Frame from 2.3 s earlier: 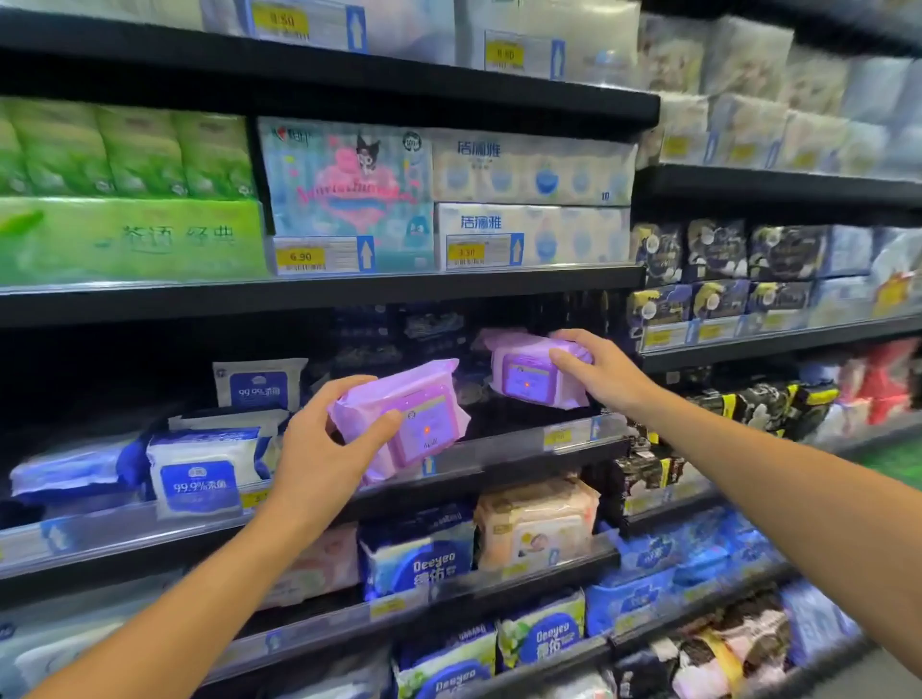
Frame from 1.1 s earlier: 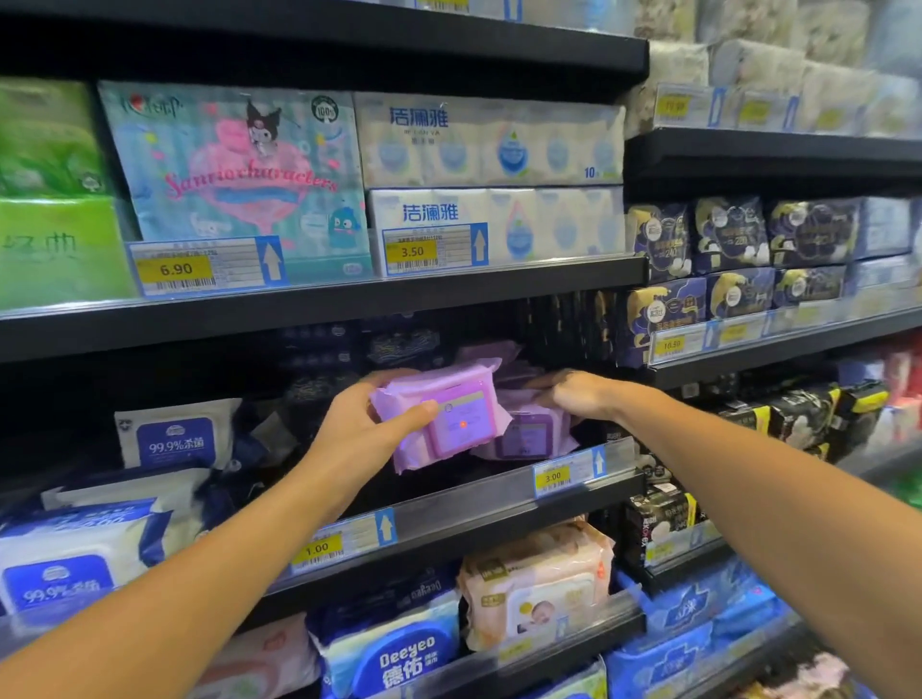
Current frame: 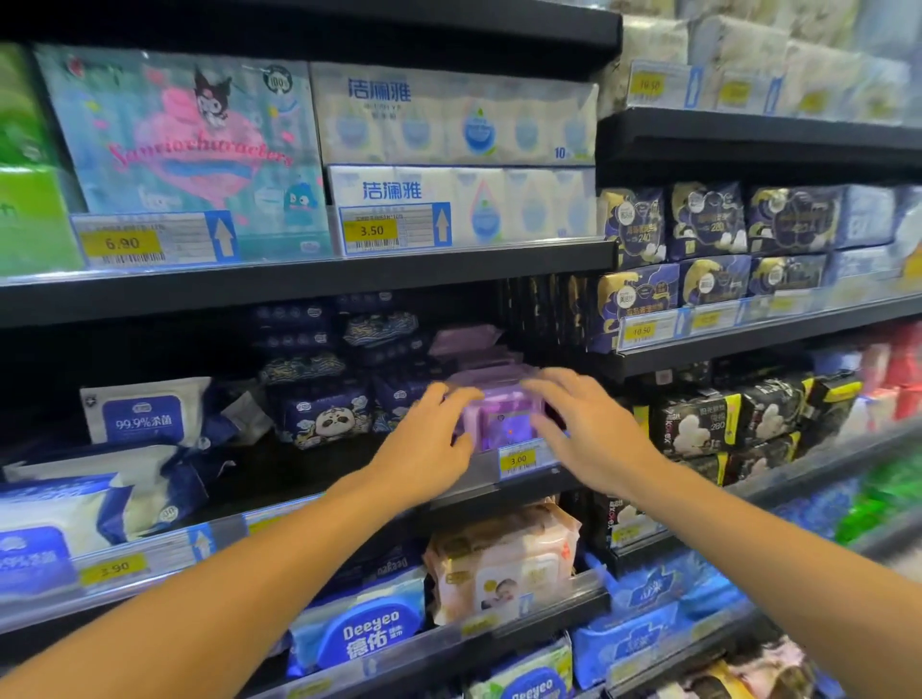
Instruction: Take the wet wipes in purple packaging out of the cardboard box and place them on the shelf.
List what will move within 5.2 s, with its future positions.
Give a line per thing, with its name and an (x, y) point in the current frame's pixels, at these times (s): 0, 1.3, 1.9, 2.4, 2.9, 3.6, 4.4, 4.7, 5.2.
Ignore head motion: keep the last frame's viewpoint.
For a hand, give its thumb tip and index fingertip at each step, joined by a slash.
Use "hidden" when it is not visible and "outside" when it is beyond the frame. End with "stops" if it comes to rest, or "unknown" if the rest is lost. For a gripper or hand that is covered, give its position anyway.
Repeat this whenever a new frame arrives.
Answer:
purple wet wipes pack: hidden outside outside outside outside outside outside outside (468, 641)
left hand: (470, 431)/(481, 386) outside outside outside outside outside outside outside outside
right hand: (531, 415)/(524, 380) outside outside outside outside outside outside outside (515, 655)/(507, 576)

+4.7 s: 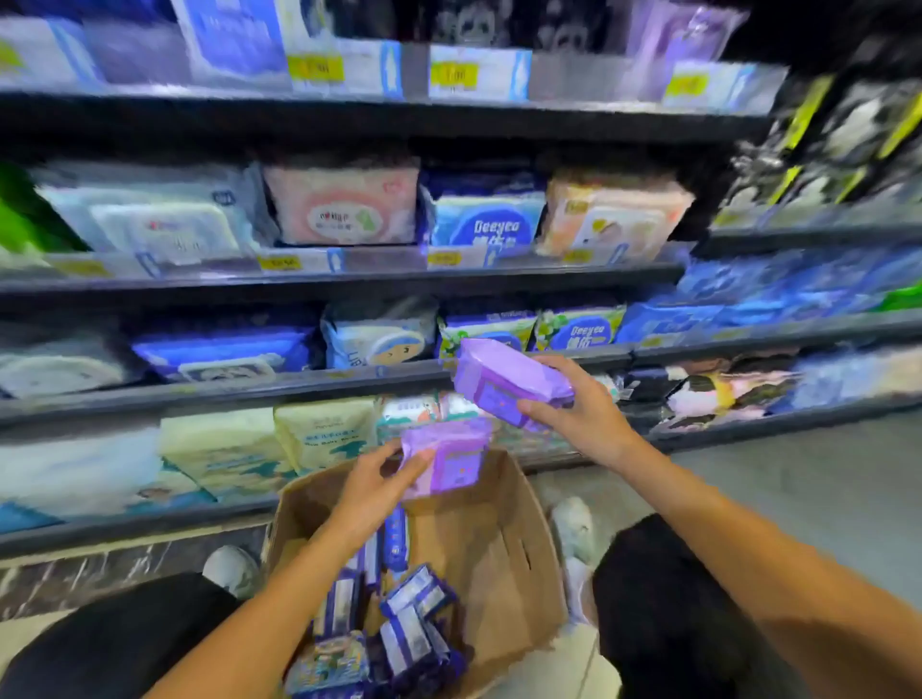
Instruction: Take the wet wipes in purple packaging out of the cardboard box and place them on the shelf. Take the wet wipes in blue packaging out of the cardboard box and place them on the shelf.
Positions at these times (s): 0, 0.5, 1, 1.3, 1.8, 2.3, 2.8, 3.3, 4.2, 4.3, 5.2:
purple wet wipes pack: (511, 383) (683, 131) outside (692, 27) outside hidden hidden hidden hidden hidden hidden
purple wet wipes pack: (444, 455) (491, 229) (535, 73) (533, 91) (574, 40) (667, 48) (671, 72) (690, 70) stops
blue panda wet wipes pack: (329, 663) (329, 663) (329, 663) (329, 663) (329, 663) (329, 663) (329, 663) (329, 663) (329, 663) (329, 663) (352, 661)
left hand: (428, 460)/(431, 455) (467, 185)/(489, 189) outside outside/(570, 9) outside outside (661, 15)/outside (501, 131)/(498, 107) (352, 590)/(358, 555) (351, 602)/(355, 575) (368, 639)/(308, 613)
right hand: (524, 410)/(532, 372) (697, 175)/(709, 115) outside (710, 39)/(713, 2) outside outside (762, 20)/outside (604, 179)/(604, 121) (415, 571)/(413, 528) (407, 583)/(405, 538) (435, 604)/(432, 567)

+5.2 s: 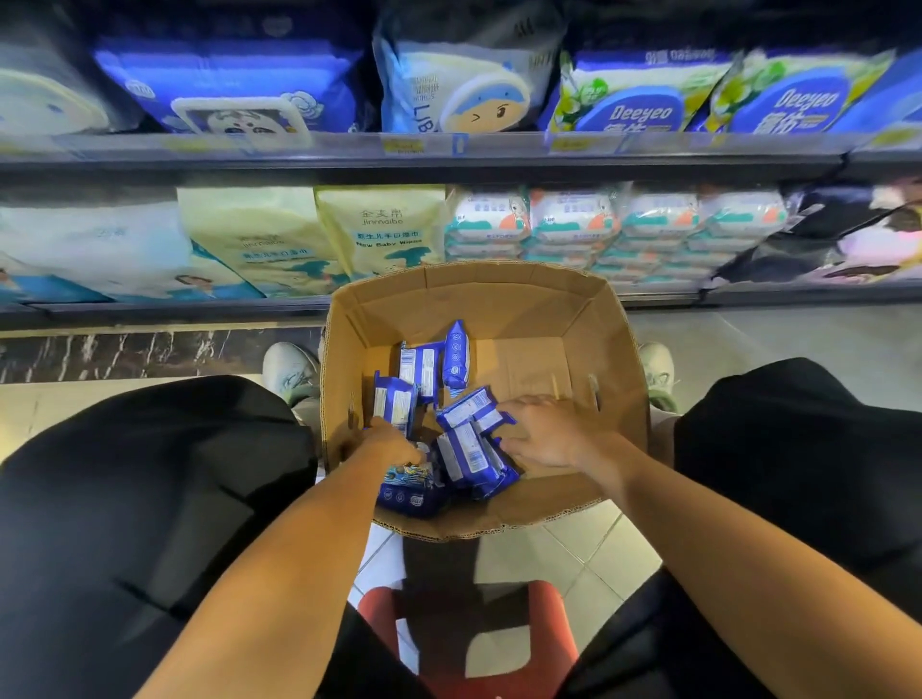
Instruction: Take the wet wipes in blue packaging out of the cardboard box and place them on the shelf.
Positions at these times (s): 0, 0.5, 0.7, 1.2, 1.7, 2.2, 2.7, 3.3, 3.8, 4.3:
blue panda wet wipes pack: (411, 470) (418, 427) (392, 413) (392, 405) (393, 411) (404, 404) (401, 273) hidden hidden hidden
blue panda wet wipes pack: (464, 454) (464, 454) (464, 454) (447, 455) (469, 436) (489, 419) (583, 271) hidden hidden hidden
left hand: (427, 455)/(367, 422) (435, 449)/(401, 393) (413, 431)/(369, 376) (409, 421)/(365, 375) (412, 424)/(367, 382) (413, 414)/(373, 368) (405, 298)/(369, 248) unknown
right hand: (503, 440)/(500, 402) (531, 460)/(489, 418) (497, 471)/(465, 424) (473, 481)/(444, 439) (486, 447)/(466, 439) (494, 449)/(500, 415) (567, 287)/(597, 245) unknown

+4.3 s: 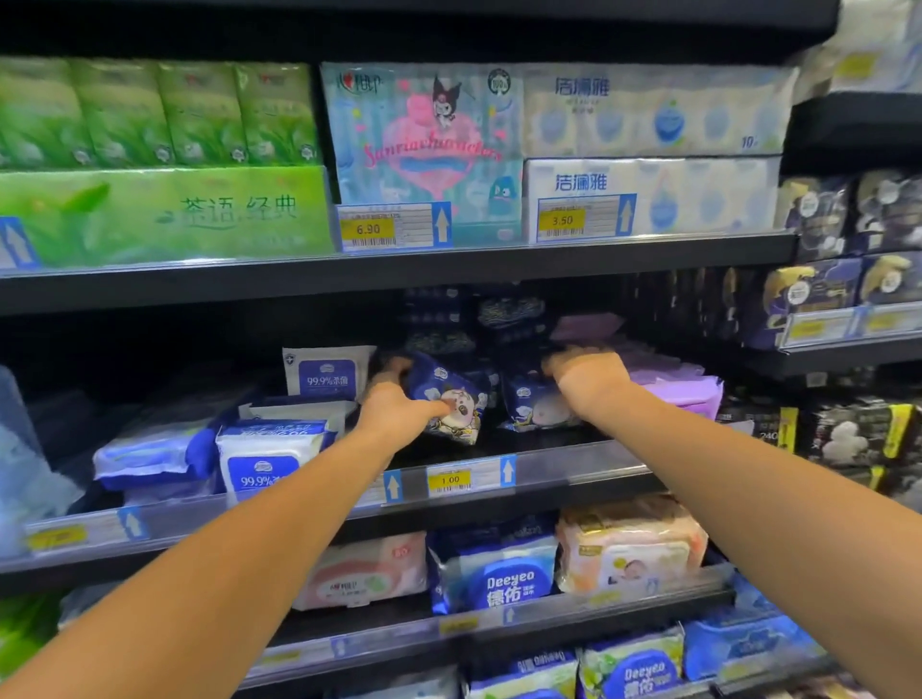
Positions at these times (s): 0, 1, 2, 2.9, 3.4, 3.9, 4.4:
blue panda wet wipes pack: (447, 399) (466, 399) stops
left hand: (453, 406)/(417, 365) (447, 402)/(431, 377) outside/(403, 689) outside outside outside outside
right hand: (573, 397)/(557, 375) (562, 381)/(554, 354) outside/(512, 682) outside outside outside outside

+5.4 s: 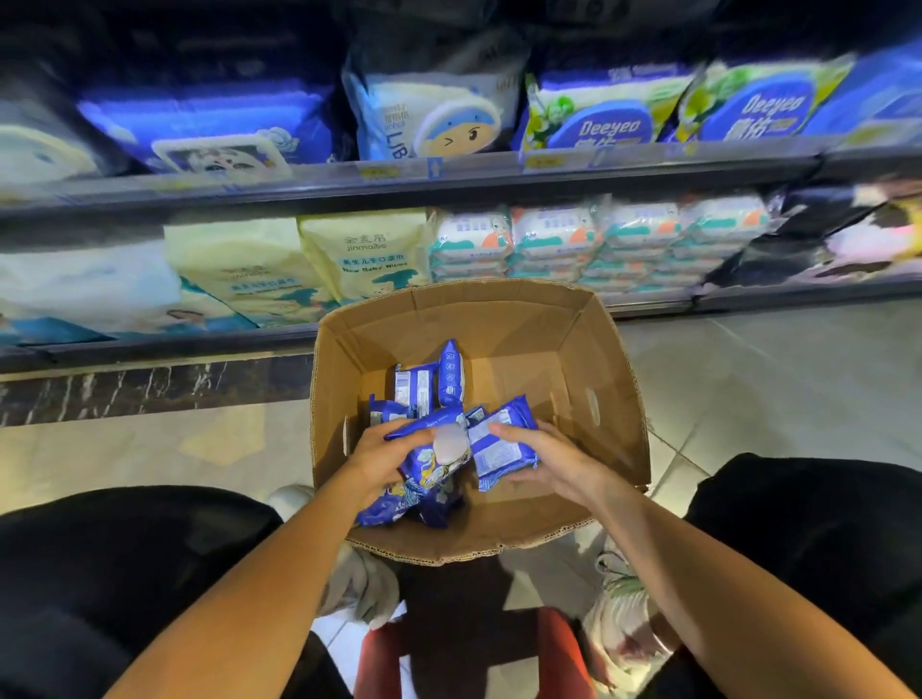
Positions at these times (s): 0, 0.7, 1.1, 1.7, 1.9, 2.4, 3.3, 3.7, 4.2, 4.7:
blue panda wet wipes pack: (434, 445) (469, 375) (538, 48) hidden hidden hidden outside hidden hidden hidden
blue panda wet wipes pack: (503, 441) (530, 350) (754, 53) hidden hidden outside outside outside hidden hidden
left hand: (440, 436)/(433, 428) (481, 361)/(482, 344) (546, 52)/(509, 5) unknown
right hand: (490, 428)/(493, 428) (535, 368)/(530, 353) (791, 41)/outside unknown

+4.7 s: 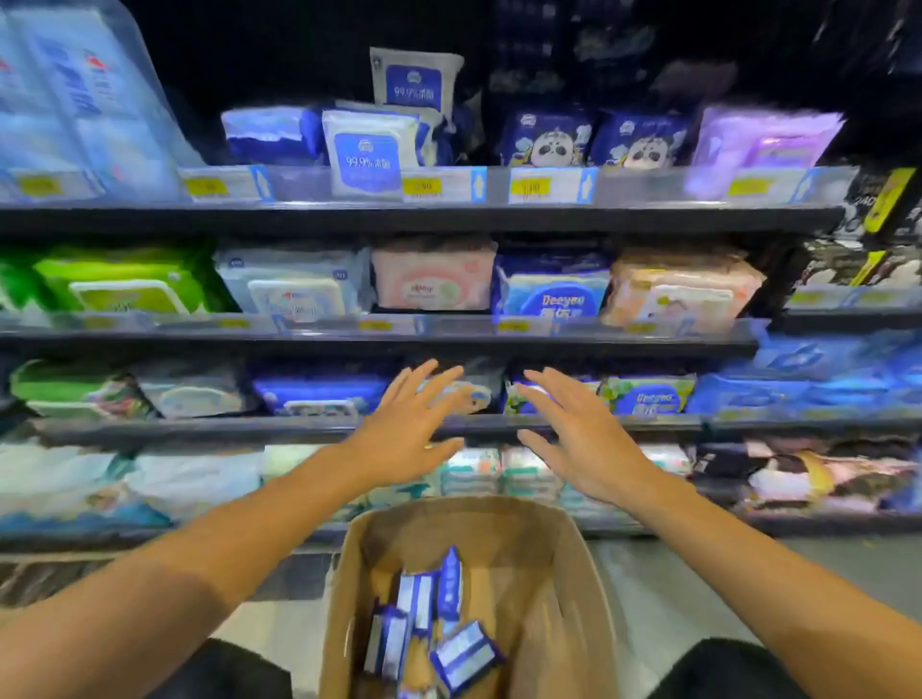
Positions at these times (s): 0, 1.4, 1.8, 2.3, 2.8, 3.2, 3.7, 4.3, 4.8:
blue panda wet wipes pack: hidden outside outside (388, 629) (390, 618) (393, 611) (427, 563) (493, 405) (600, 79)
blue panda wet wipes pack: outside outside outside outside outside outside (505, 589) (590, 426) (684, 149)
left hand: (462, 444)/(469, 395) outside/(417, 694) outside/(412, 683) (397, 648)/(375, 624) (399, 639)/(372, 617) (400, 630)/(393, 619) (435, 579)/(423, 572) (481, 424)/(463, 400) (553, 166)/(531, 122)
right hand: (521, 433)/(520, 395) (477, 698)/(475, 669) outside/(476, 683) outside outside outside (496, 586)/(518, 585) (602, 435)/(609, 430) (699, 149)/(714, 131)

